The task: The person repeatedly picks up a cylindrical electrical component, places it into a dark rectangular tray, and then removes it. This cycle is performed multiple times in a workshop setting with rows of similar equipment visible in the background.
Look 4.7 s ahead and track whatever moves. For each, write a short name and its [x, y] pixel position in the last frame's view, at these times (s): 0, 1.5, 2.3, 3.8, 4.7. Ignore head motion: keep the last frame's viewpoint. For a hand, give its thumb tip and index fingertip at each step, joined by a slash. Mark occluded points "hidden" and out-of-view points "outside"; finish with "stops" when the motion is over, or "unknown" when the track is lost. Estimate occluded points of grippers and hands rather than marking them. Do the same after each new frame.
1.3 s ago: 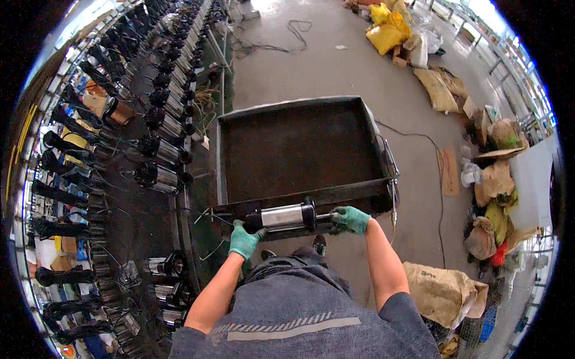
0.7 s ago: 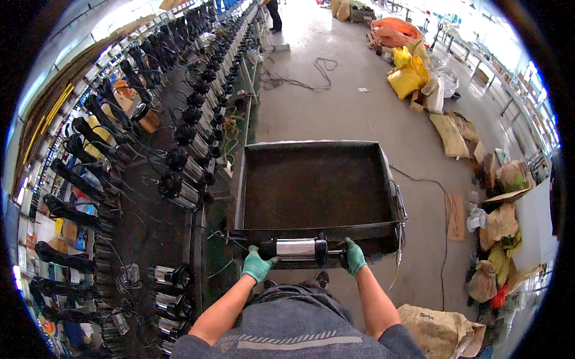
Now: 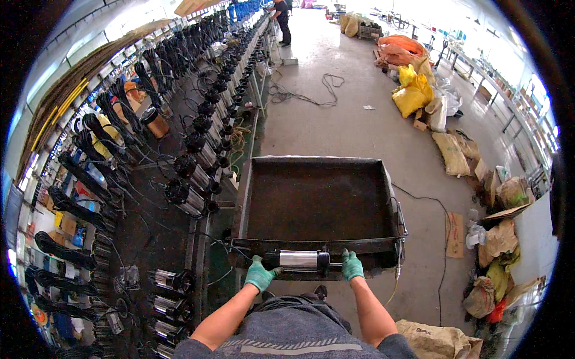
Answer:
metal air chuck with hose: [399, 258] [399, 258] [399, 258] [402, 255] [358, 283]
right hand: [344, 251]/[348, 254] [343, 256]/[340, 257] [347, 270]/[343, 259] [398, 245]/[407, 245] [353, 257]/[349, 261]

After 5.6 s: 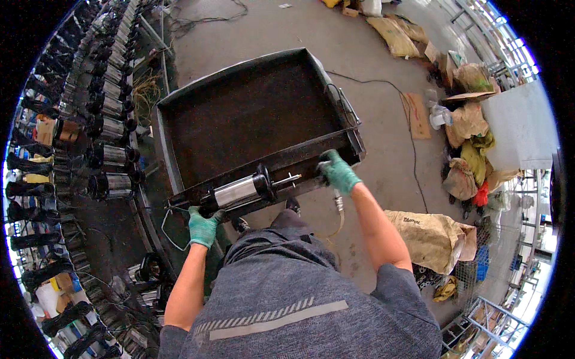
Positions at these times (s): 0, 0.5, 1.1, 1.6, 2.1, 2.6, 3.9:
silver and black cylindrical motor: [235, 193] [239, 192] [239, 192] [245, 190] stops
metal air chuck with hose: [334, 184] [362, 154] stops
left hand: [222, 212]/[201, 205] [222, 213]/[204, 207] [188, 210]/[183, 201] [185, 218]/[178, 197] [184, 204]/[182, 202] [192, 206]/[196, 206] [195, 201]/[203, 204]
right hand: [320, 164]/[320, 160] [353, 132]/[356, 133] [251, 169]/[249, 156] [259, 163]/[258, 157] [265, 161]/[263, 154] stops

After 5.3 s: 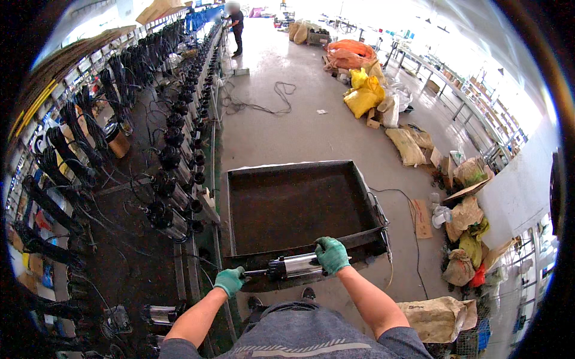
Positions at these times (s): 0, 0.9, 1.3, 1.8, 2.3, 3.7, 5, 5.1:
metal air chuck with hose: [387, 244] [387, 244] [387, 244] [387, 244] [387, 244] [387, 244] [372, 241] [358, 240]
left hand: [249, 280]/[242, 274] [247, 271]/[241, 273] [245, 271]/[246, 271] [246, 277]/[245, 270] [247, 277]/[245, 269] [242, 277]/[243, 273] [248, 282]/[244, 273] [259, 276]/[254, 265]
right hand: [318, 246]/[318, 242] [317, 246]/[316, 242] [316, 246]/[316, 243] [315, 246]/[315, 244] [314, 246]/[315, 243] [313, 246]/[314, 244] [367, 250]/[365, 250] [349, 259]/[350, 254]

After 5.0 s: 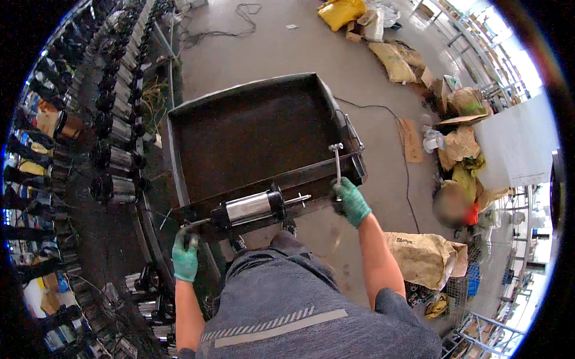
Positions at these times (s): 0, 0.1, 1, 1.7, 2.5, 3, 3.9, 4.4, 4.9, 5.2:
silver and black cylindrical motor: [248, 208] [249, 207] [256, 208] [260, 210] [260, 211] [248, 208] [248, 208] [262, 208] [293, 175] [283, 146]
metal air chuck with hose: [339, 175] [315, 178] [185, 247] [183, 249] [183, 249] [258, 195] [364, 175] [352, 181] stops
left hand: [196, 236]/[191, 226] [201, 230]/[196, 218] [178, 217]/[184, 223] [186, 217]/[192, 225] [180, 216]/[185, 222] [237, 169]/[250, 174] [169, 264]/[171, 261] [165, 223]/[164, 211] [162, 234]/[158, 233] [194, 194]/[191, 189]
right hand: [335, 186]/[333, 185] [307, 200]/[308, 193] [260, 195]/[264, 189] [265, 193]/[265, 190] [261, 196]/[264, 191] [282, 221]/[281, 203] [361, 186]/[367, 185] [278, 202]/[275, 190] [307, 159]/[302, 158] [288, 136]/[291, 131]

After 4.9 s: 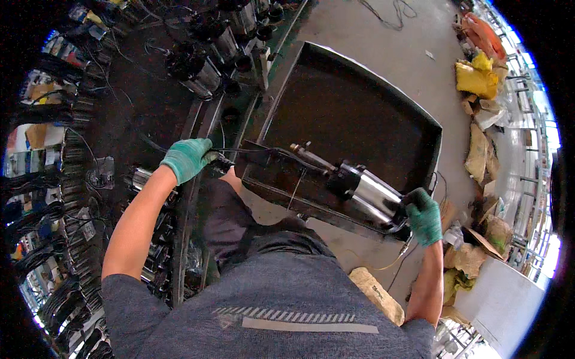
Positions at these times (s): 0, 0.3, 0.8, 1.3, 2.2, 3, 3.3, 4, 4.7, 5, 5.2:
silver and black cylindrical motor: [376, 197] [380, 164] [355, 150] [341, 145] stops
left hand: [217, 156]/[211, 151] [283, 143]/[281, 134] [290, 135]/[278, 137] [285, 133]/[274, 138] [279, 131]/[267, 135] unknown
right hand: [406, 205]/[404, 201] [401, 168]/[404, 165] [375, 152]/[379, 143] [371, 152]/[375, 142] [401, 184]/[401, 188] stops

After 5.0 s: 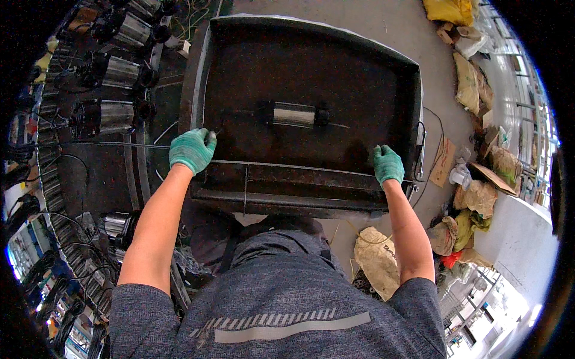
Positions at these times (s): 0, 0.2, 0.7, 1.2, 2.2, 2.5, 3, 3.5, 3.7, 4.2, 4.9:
silver and black cylindrical motor: [294, 115] [294, 115] [294, 115] [294, 115] [294, 115] [294, 115] [294, 115] [294, 115] [294, 115] [301, 113] [281, 122]

